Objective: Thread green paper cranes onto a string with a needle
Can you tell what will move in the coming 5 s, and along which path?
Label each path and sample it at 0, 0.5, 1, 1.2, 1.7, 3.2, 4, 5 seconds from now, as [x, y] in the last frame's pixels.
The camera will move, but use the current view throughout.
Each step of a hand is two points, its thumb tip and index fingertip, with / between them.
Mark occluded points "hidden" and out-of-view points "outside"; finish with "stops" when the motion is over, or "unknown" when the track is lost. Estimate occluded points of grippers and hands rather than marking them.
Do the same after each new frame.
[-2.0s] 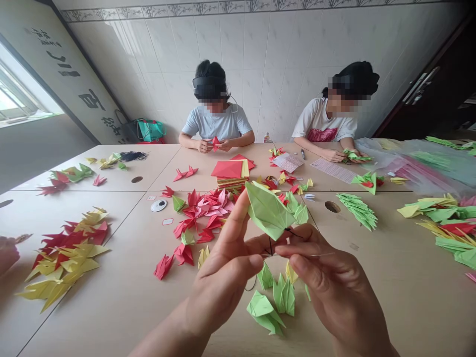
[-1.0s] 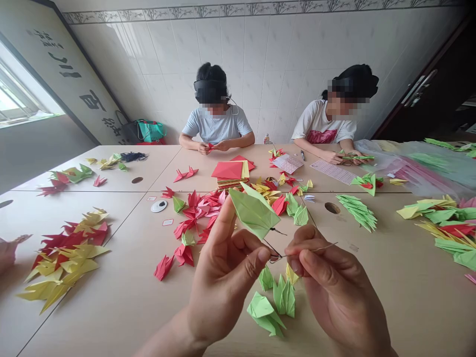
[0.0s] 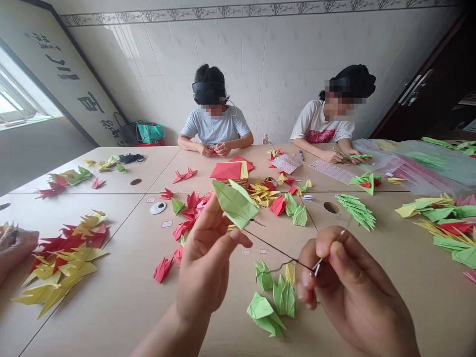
green paper crane: [237, 203] [308, 321] hidden hidden hidden hidden hidden hidden
needle with black string: [312, 269] [312, 256] [302, 263] [300, 262] [293, 249] [293, 265] [288, 269] [291, 276]
left hand: [239, 226]/[226, 186] [272, 262]/[278, 237] [299, 280]/[291, 273] [294, 267]/[283, 279] [270, 244]/[263, 264] [274, 267]/[270, 283] [282, 271]/[283, 279] [285, 276]/[289, 287]
right hand: [333, 244]/[326, 265] [306, 257]/[301, 277] [302, 258]/[292, 265] [302, 259]/[293, 260] [320, 255]/[323, 262] [293, 276]/[305, 300] [307, 290]/[308, 276] [323, 280]/[310, 285]

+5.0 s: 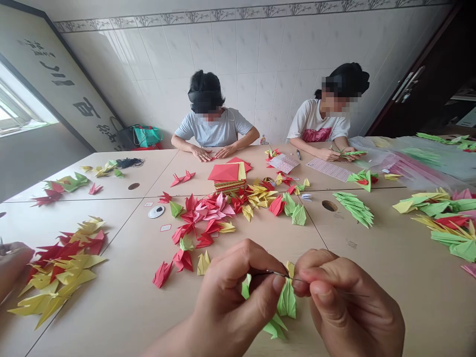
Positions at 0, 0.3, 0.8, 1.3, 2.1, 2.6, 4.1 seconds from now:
left hand: [282, 277]/[286, 289] [282, 281]/[294, 285] [273, 279]/[286, 287] [271, 279]/[284, 289] [272, 277]/[280, 293] [277, 277]/[283, 296] [272, 268]/[269, 289]
right hand: [318, 280]/[305, 286] [320, 274]/[309, 290] [319, 265]/[314, 303] [322, 264]/[314, 299] [322, 278]/[314, 305] [330, 287]/[319, 307] [333, 265]/[345, 295]

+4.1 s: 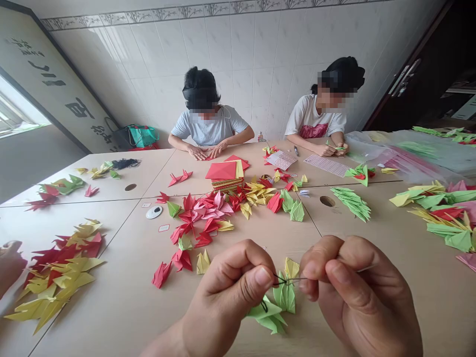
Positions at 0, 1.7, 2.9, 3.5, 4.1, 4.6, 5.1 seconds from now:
green paper crane: [269, 316] [269, 316] [276, 260] [281, 248] [265, 248] [217, 241] [225, 251]
needle with black string: [286, 281] [341, 340] hidden hidden hidden [320, 258] [275, 298]
left hand: [268, 266]/[265, 286] outside [260, 249]/[272, 244] [257, 244]/[266, 229] [254, 239]/[254, 218] [231, 230]/[239, 236] [231, 226]/[255, 223]
right hand: [328, 261]/[341, 291] [349, 317]/[327, 308] [289, 270]/[290, 286] [296, 259]/[304, 284] [275, 256]/[295, 286] [337, 275]/[319, 268] [287, 293]/[277, 296]

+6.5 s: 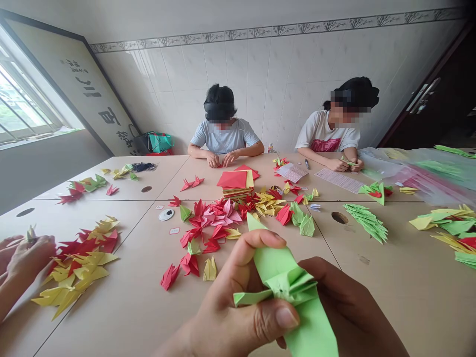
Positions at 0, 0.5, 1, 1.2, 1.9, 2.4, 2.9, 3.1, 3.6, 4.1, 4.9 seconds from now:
green paper crane: [289, 288] [278, 272] [287, 280] [293, 292] [308, 303] [305, 299] [304, 301] [302, 292] [303, 287] [293, 289] [291, 294]
left hand: [282, 311]/[274, 251] [277, 275]/[272, 237] [274, 275]/[292, 255] [282, 277]/[299, 284] [314, 293]/[306, 306] [314, 288]/[296, 301] [313, 288]/[298, 302] [312, 281]/[298, 295] [303, 267]/[293, 289] [304, 272]/[288, 274] [298, 270]/[292, 285]
right hand: [285, 288]/[284, 296] [295, 293]/[288, 293] [314, 302]/[330, 307] [317, 297]/[332, 292] [316, 277]/[302, 287] [312, 282]/[310, 287] [310, 281]/[315, 288] [309, 272]/[313, 280] [311, 271]/[313, 281] [306, 282]/[304, 288] [317, 286]/[313, 290]

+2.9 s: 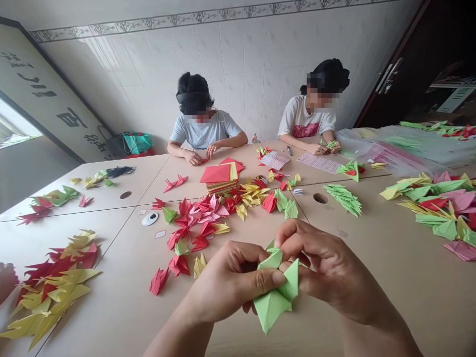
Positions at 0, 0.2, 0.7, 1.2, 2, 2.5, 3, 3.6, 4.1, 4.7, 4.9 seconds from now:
green paper crane: [277, 288] [275, 279] [274, 275] [265, 278] [264, 283] [261, 275] [264, 284] [244, 351] outside stops
green paper crane: hidden hidden hidden hidden [283, 298] [283, 298] [283, 298] [283, 298] [283, 298] [287, 295] [284, 278]
needle with black string: hidden hidden hidden hidden hidden [290, 253] [335, 239] [349, 277] [319, 341] [312, 322] [323, 310]
left hand: [286, 273]/[275, 288] [285, 267]/[276, 281] [276, 254]/[269, 277] [277, 259]/[265, 262] [272, 258]/[268, 272] [266, 252]/[260, 266] [266, 260]/[260, 275] [250, 317]/[240, 336] [260, 290]/[254, 279] [283, 302]/[280, 306] [284, 276]/[279, 286]
right hand: [285, 266]/[287, 273] [284, 258]/[286, 266] [283, 257]/[284, 267] [279, 269]/[275, 276] [289, 271]/[283, 277] [328, 237]/[327, 234] [424, 200]/[434, 202] [435, 222]/[440, 218] [327, 297]/[320, 298] [325, 299]/[318, 305] [328, 297]/[319, 290]

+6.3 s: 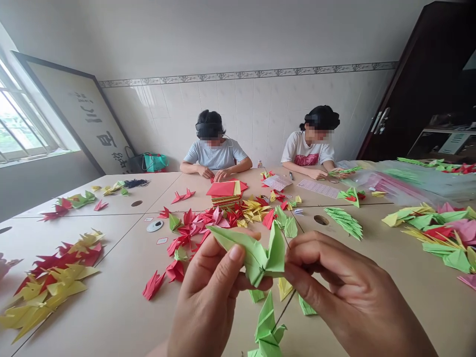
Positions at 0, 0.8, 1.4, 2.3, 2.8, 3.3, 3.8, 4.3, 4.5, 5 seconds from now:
green paper crane: [263, 352] outside hidden hidden hidden hidden hidden [248, 310] stops
green paper crane: [269, 327] [273, 336] [262, 334] [234, 288] [236, 286] [235, 286] [235, 285] [243, 272] stops
green paper crane: [257, 255] [266, 263] [250, 239] [215, 203] [221, 213] [235, 231] [235, 214] [245, 228] stops
needle with black string: [286, 307] [292, 312] [279, 298] [256, 281] [250, 277] [251, 266] [251, 257] [248, 269] [249, 266] [254, 258]
left hand: [242, 243]/[250, 235] [267, 275]/[253, 239] [260, 260]/[273, 252] [234, 232]/[236, 208] [237, 248]/[239, 224] [244, 274]/[260, 261] [249, 247]/[248, 221] [248, 252]/[250, 241] [248, 248]/[250, 235] [248, 242]/[252, 227]
right hand: [280, 259]/[286, 280] [281, 266]/[285, 284] [274, 253]/[276, 266] [251, 253]/[250, 253] [249, 249]/[247, 254] [244, 247]/[253, 262] [262, 234]/[262, 233] [252, 229]/[251, 240] [254, 228]/[254, 238] [259, 221]/[263, 229]

